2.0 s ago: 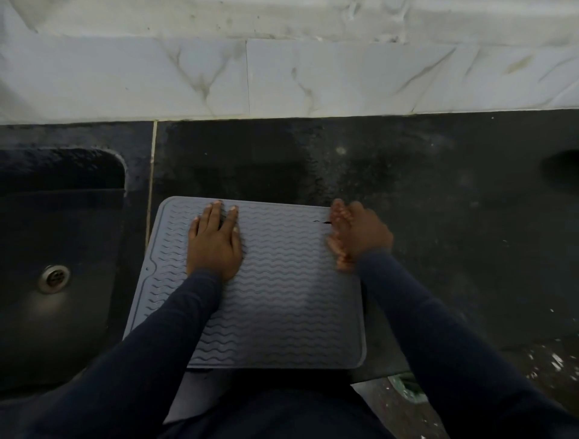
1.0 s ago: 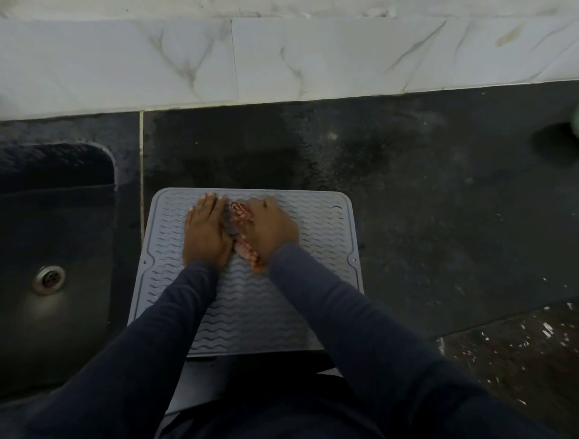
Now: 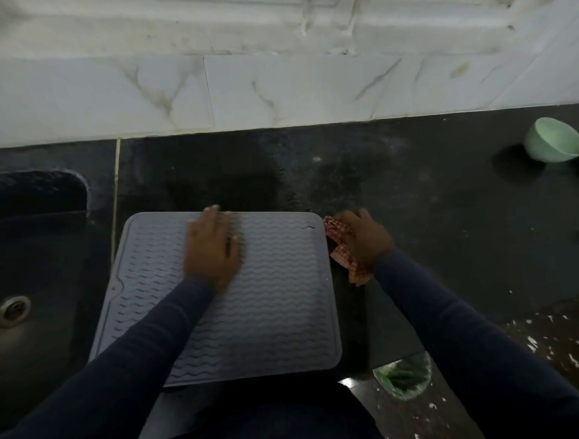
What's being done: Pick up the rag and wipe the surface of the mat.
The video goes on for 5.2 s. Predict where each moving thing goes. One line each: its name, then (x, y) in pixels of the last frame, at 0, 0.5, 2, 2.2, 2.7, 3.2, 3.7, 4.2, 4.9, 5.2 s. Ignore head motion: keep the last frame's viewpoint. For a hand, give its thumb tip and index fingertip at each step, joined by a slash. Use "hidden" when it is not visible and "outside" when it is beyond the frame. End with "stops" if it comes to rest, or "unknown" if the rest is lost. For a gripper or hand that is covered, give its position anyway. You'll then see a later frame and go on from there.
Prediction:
red checkered rag: (345, 249) (275, 212) (350, 248) (346, 259) (353, 242) (356, 285) (359, 317) (363, 392) (336, 367) (298, 383)
left hand: (236, 235)/(228, 213) (249, 225)/(233, 208) (313, 237)/(308, 215) (314, 237)/(308, 216) (313, 238)/(306, 214) (311, 241)/(302, 216) (315, 287)/(311, 266) (314, 287)/(313, 264) (255, 294)/(244, 274) (242, 296)/(236, 277)
right hand: (343, 231)/(338, 219) (258, 207)/(261, 195) (335, 239)/(317, 227) (336, 254)/(318, 241) (337, 224)/(320, 221) (337, 267)/(319, 259) (339, 298)/(330, 289) (339, 367)/(336, 353) (321, 359)/(324, 353) (277, 367)/(282, 358)

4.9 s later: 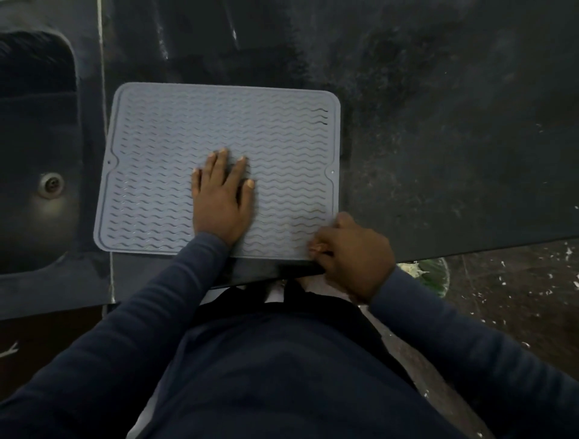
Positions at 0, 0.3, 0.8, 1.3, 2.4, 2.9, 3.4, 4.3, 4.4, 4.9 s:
red checkered rag: (325, 259) (281, 266) (306, 271) (282, 264) (271, 108) (218, 100) (301, 116) (347, 114) (360, 110) (354, 125)
left hand: (249, 180)/(240, 160) (233, 180)/(231, 161) (226, 210)/(230, 183) (225, 211)/(228, 182) (223, 118)/(204, 90) (227, 121)/(206, 93) stops
right hand: (309, 249)/(315, 245) (260, 249)/(269, 243) (294, 249)/(307, 246) (269, 240)/(284, 238) (257, 69)/(266, 69) (207, 81)/(211, 81) (280, 103)/(279, 94) (332, 94)/(326, 92) (345, 90)/(339, 82) (327, 112)/(333, 108)

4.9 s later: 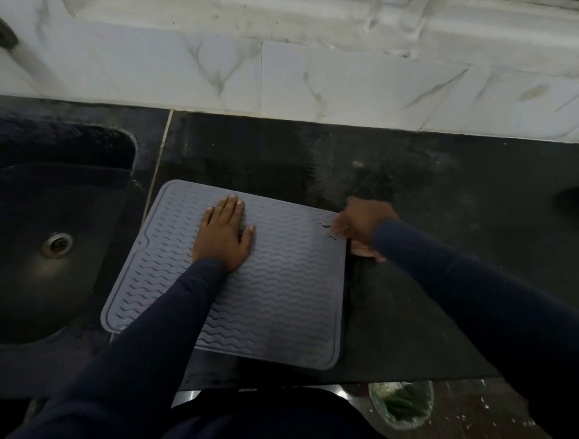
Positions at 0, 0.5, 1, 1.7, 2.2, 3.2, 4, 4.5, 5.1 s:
red checkered rag: (359, 246) (296, 274) (243, 342) (148, 403) (107, 398) (232, 307) (238, 337) (181, 326) (139, 323)
left hand: (251, 225)/(237, 200) (237, 239)/(228, 220) (214, 276)/(203, 251) (107, 363)/(191, 346) (120, 391)/(154, 360) (231, 333)/(225, 318) (242, 350)/(242, 328) (181, 335)/(177, 324) (141, 328)/(129, 329)
right hand: (338, 232)/(342, 228) (282, 288)/(287, 273) (233, 374)/(226, 355) (158, 377)/(173, 329) (132, 379)/(99, 370) (256, 283)/(263, 262) (260, 285)/(267, 264) (259, 289)/(266, 271) (253, 280)/(260, 263)

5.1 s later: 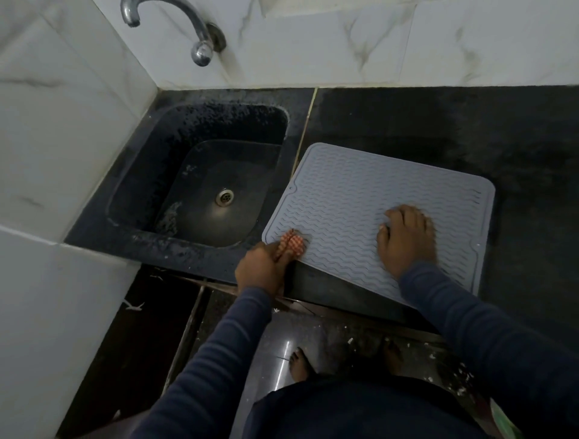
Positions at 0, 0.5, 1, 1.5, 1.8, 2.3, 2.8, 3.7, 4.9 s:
red checkered rag: (289, 246) (315, 247) (360, 253) (359, 253) (275, 220) (328, 240) (365, 252) (269, 226) (281, 221)
left hand: (292, 249)/(281, 251) (315, 250)/(302, 254) (357, 258)/(348, 244) (355, 261)/(347, 247) (274, 224)/(262, 221) (323, 243)/(318, 236) (361, 261)/(360, 244) (269, 231)/(256, 227) (281, 227)/(268, 226)
right hand: (384, 228)/(390, 217) (370, 225)/(378, 206) (373, 219)/(386, 202) (378, 218)/(395, 205) (379, 216)/(396, 203) (383, 216)/(397, 204) stops

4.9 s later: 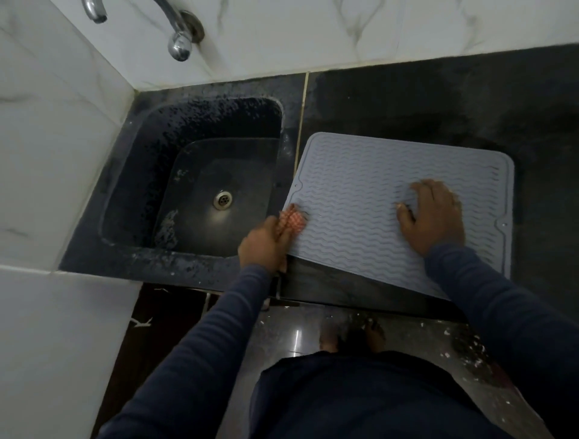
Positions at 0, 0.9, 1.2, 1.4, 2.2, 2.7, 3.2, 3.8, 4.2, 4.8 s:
red checkered rag: (291, 222) (398, 227) (310, 210) (309, 204) (399, 221) (371, 199) (312, 188) (318, 186) (355, 189) (350, 186)
left hand: (292, 228)/(277, 229) (395, 233)/(382, 224) (313, 213)/(297, 215) (316, 204)/(302, 210) (399, 232)/(388, 213) (374, 205)/(359, 194) (318, 185)/(309, 183) (319, 186)/(308, 186) (361, 188)/(350, 185) (358, 189)/(346, 189)
right hand: (402, 205)/(415, 187) (406, 189)/(416, 175) (406, 190)/(416, 176) (406, 190)/(417, 176) (409, 180)/(418, 174) (404, 174)/(421, 155) (405, 173)/(420, 154) (406, 165)/(424, 143) stops

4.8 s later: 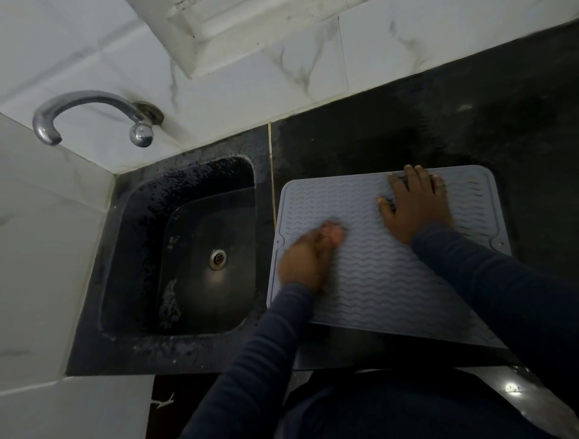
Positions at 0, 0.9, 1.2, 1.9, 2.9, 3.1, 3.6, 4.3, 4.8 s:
red checkered rag: (330, 236) (333, 244) (293, 262) (275, 284) (327, 247) (277, 244) (281, 230) (284, 223) (295, 222)
left hand: (338, 239)/(327, 238) (336, 247)/(328, 248) (297, 267)/(286, 268) (276, 291)/(262, 291) (331, 252)/(320, 254) (280, 246)/(266, 253) (289, 229)/(274, 239) (289, 224)/(275, 230) (298, 222)/(287, 229)

